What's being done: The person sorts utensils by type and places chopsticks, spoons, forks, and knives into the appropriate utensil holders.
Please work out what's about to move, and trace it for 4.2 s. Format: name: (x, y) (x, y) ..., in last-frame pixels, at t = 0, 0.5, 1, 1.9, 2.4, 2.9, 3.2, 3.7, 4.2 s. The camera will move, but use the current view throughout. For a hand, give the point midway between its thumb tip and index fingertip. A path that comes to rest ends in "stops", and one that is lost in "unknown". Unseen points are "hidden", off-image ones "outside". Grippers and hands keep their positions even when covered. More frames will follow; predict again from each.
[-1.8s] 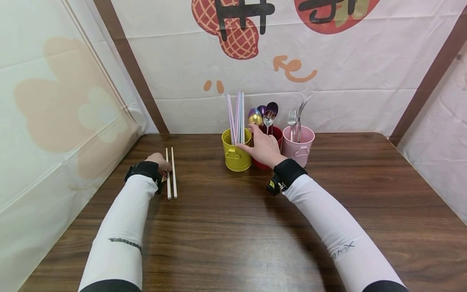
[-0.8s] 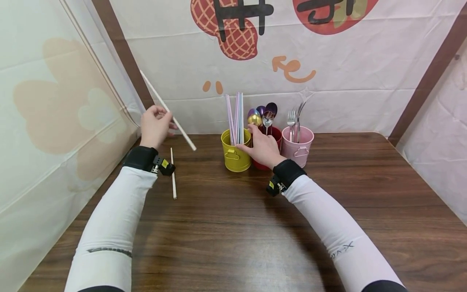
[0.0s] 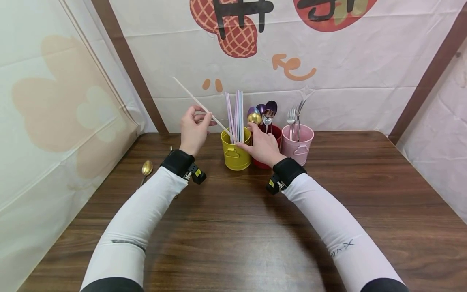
pale wooden chopstick: (205, 109) (221, 117) (222, 119) hidden hidden hidden hidden hidden hidden
pale wooden chopstick: (171, 148) (171, 148) (171, 148) (171, 148) (172, 171) (172, 170) (170, 156) (177, 110) (185, 85)
left hand: (200, 112) (215, 129) (211, 129) (159, 166) (164, 170) (164, 168) (162, 154) (170, 117) (183, 96)

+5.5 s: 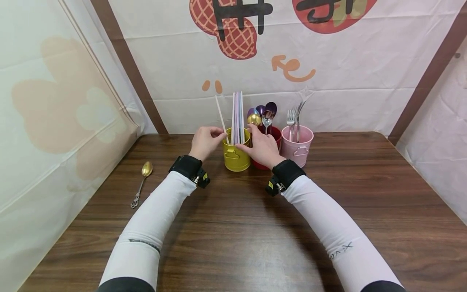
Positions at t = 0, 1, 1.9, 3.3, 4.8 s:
gold spoon with ornate handle: (142, 182) (142, 182) (144, 175) (179, 146) hidden
left hand: (216, 133) (173, 148) (134, 180) (172, 143) unknown
right hand: (233, 135) (234, 138) (260, 135) (261, 134) unknown

